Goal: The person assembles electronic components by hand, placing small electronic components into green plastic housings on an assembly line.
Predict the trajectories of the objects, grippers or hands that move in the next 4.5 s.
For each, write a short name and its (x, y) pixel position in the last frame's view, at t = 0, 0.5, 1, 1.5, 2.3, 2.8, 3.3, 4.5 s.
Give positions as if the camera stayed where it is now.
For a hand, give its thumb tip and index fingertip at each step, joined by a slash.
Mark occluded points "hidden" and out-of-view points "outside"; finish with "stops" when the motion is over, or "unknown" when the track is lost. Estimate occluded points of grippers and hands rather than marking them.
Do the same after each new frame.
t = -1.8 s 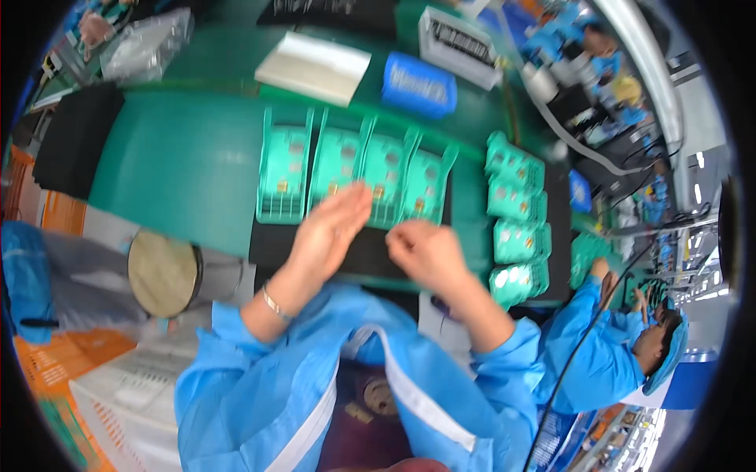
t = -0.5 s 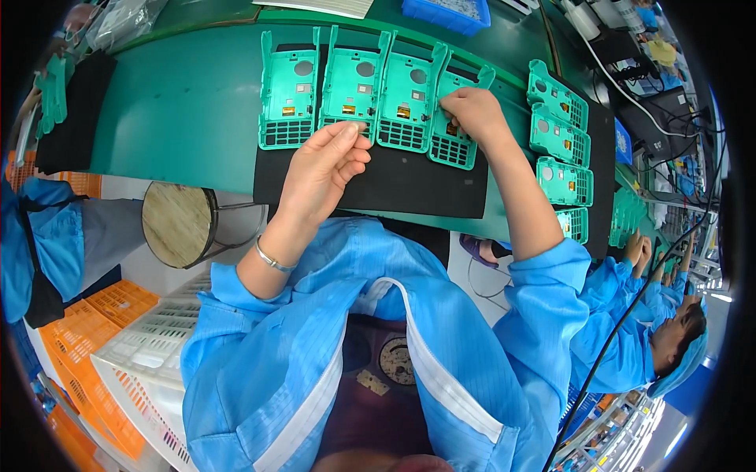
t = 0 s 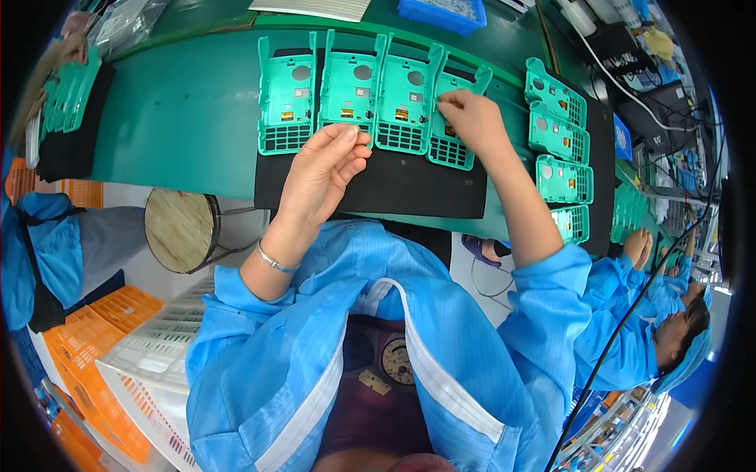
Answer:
handful of small clear components: hidden hidden hidden hidden (304, 146) (310, 151) (270, 151) (261, 150)
left hand: (346, 132)/(355, 128) (349, 126)/(358, 125) (357, 130)/(370, 127) (312, 128)/(329, 118) (279, 115)/(314, 100) (291, 116)/(324, 101) (256, 123)/(274, 106) (241, 123)/(261, 103)
right hand: (443, 107)/(443, 106) (432, 121)/(427, 109) (396, 121)/(397, 121) (399, 88)/(400, 88) (387, 109)/(377, 96) (323, 120)/(326, 119) (344, 85)/(351, 84) (353, 104)/(337, 86)

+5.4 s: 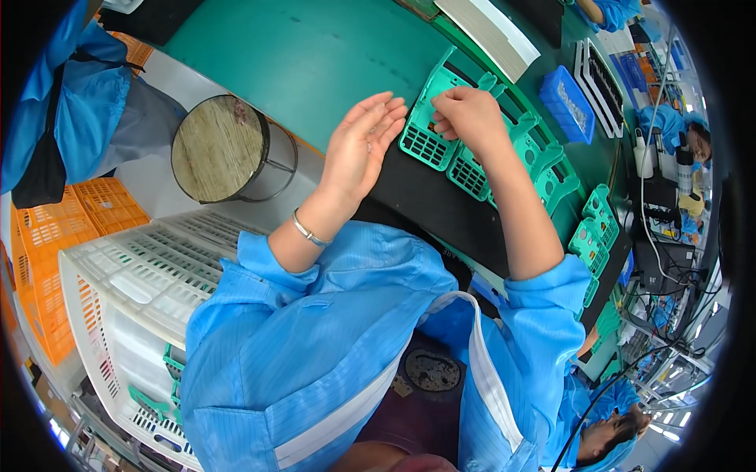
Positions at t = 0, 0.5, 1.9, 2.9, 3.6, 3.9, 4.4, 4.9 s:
black foam tray with four green housings: (469, 183) (469, 183) (469, 187) (561, 238) (576, 260) stops
left hand: (378, 106)/(390, 96) (382, 108)/(392, 99) (391, 109)/(390, 111) (521, 164)/(529, 168) (458, 123)/(468, 122) (457, 110)/(468, 112) (449, 94)/(464, 104) (433, 103)/(443, 91)
right hand: (438, 100)/(436, 107) (430, 91)/(432, 99) (542, 220)/(556, 214) (550, 320)/(565, 310) (517, 323)/(524, 320) (464, 223)/(469, 214) (440, 117)/(440, 111) (452, 124)/(452, 113)

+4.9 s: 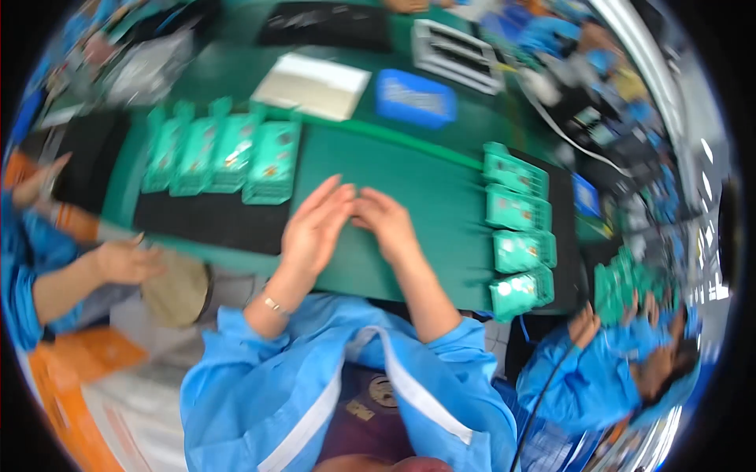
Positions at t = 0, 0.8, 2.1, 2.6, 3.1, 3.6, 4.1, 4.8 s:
black foam tray with four green housings: (219, 183) (230, 199) (336, 231) stops
handful of small clear components: hidden (255, 235) (344, 239) (353, 236) (341, 241) (337, 238) (332, 228) (336, 229)
left hand: (329, 202)/(335, 181) (237, 218)/(265, 204) (328, 218)/(358, 208) (338, 216)/(363, 206) (334, 224)/(353, 213) (330, 223)/(347, 212) (324, 211)/(344, 199) (318, 208)/(346, 200)
right hand: (360, 204)/(358, 192) (327, 186)/(332, 181) (358, 259)/(360, 256) (356, 267)/(356, 261) (408, 191)/(411, 196) (406, 191)/(409, 194) (416, 203)/(406, 192) (354, 228)/(348, 221)

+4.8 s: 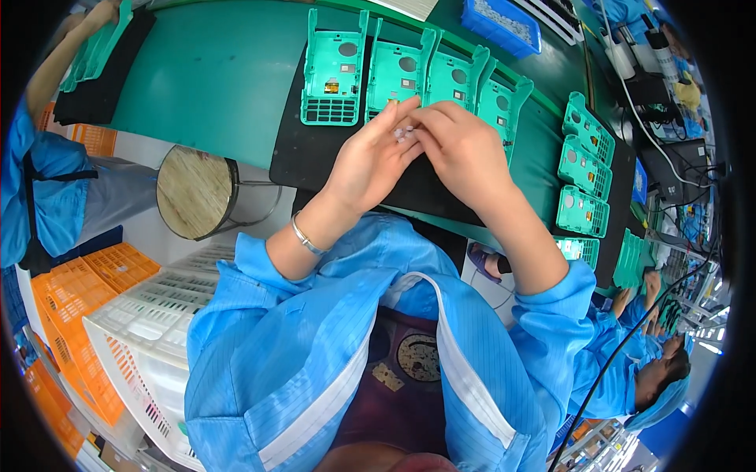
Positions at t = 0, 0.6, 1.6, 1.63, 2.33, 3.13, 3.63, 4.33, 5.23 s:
left hand: (388, 105)/(420, 104) (388, 106)/(419, 104) (396, 128)/(411, 122) (393, 128)/(408, 122) (360, 118)/(375, 119) (355, 114)/(364, 106) (357, 111)/(370, 108) (321, 107)/(339, 97) (302, 105)/(315, 95)
right hand: (427, 137)/(421, 127) (424, 140)/(422, 132) (450, 93)/(457, 96) (449, 93)/(455, 95) (436, 84)/(451, 90) (440, 106)/(430, 86) (387, 117)/(382, 112) (391, 75)/(392, 79) (390, 80)/(394, 82)

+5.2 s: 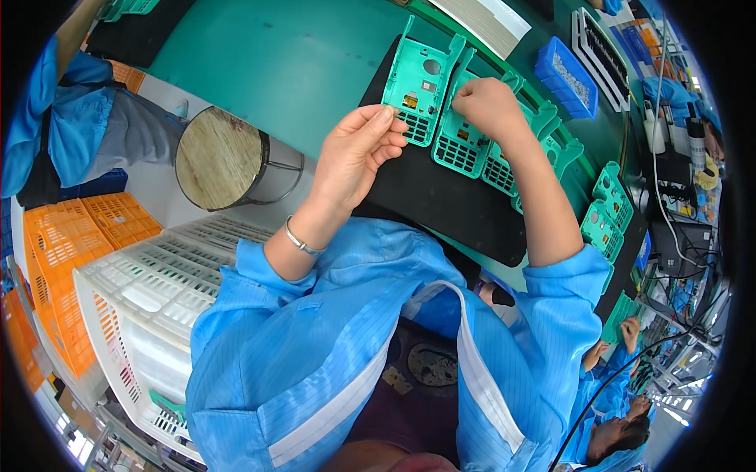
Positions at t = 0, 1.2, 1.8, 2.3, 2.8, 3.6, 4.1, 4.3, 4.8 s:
black foam tray with four green housings: (449, 165) (449, 165) (449, 165) (449, 165) (449, 165) (450, 179) (546, 215) (610, 268) (606, 263)
left hand: (381, 114)/(393, 107) (376, 115)/(386, 112) (344, 103)/(358, 95) (340, 103)/(356, 96) (338, 107)/(347, 107) (362, 99)/(392, 98) (476, 102)/(490, 105) (580, 165)/(584, 173) (534, 186)/(537, 187)
right hand: (458, 108)/(460, 110) (402, 122)/(402, 120) (408, 74)/(407, 73) (407, 80)/(406, 75) (441, 113)/(433, 86) (526, 226)/(519, 198) (565, 299)/(582, 271) (588, 329)/(596, 314) (578, 322)/(582, 318)

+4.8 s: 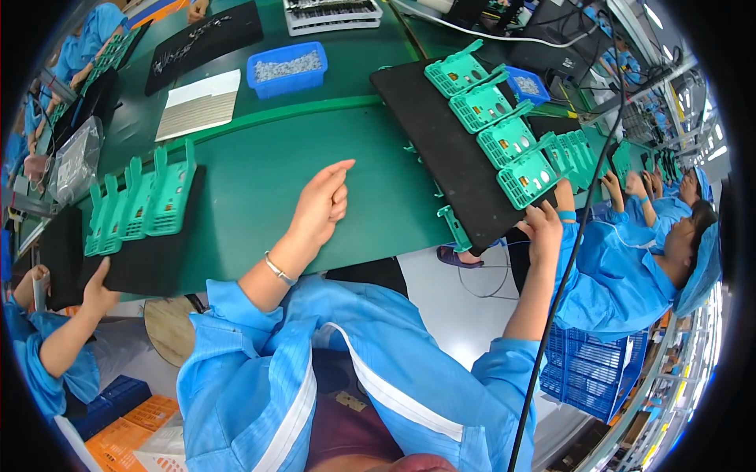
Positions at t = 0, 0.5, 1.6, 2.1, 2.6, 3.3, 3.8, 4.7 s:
black foam tray with four green housings: (467, 147) (183, 182) stops
black foam tray with four green housings: (142, 230) (142, 230) (190, 242) (178, 246) stops
left hand: (342, 171)/(353, 166) (225, 193)/(242, 190) (110, 251)/(115, 252) (126, 222)/(141, 211) (135, 228)/(157, 213) (138, 237)/(156, 220) (142, 247)/(154, 238) (137, 250)/(143, 244)
right hand: (530, 207)/(532, 201) (373, 221)/(364, 209) (237, 85)/(240, 81) (151, 170)/(156, 167) (152, 238)/(152, 234) (154, 239)/(160, 236) (184, 181)/(190, 184) (191, 180)/(199, 182)

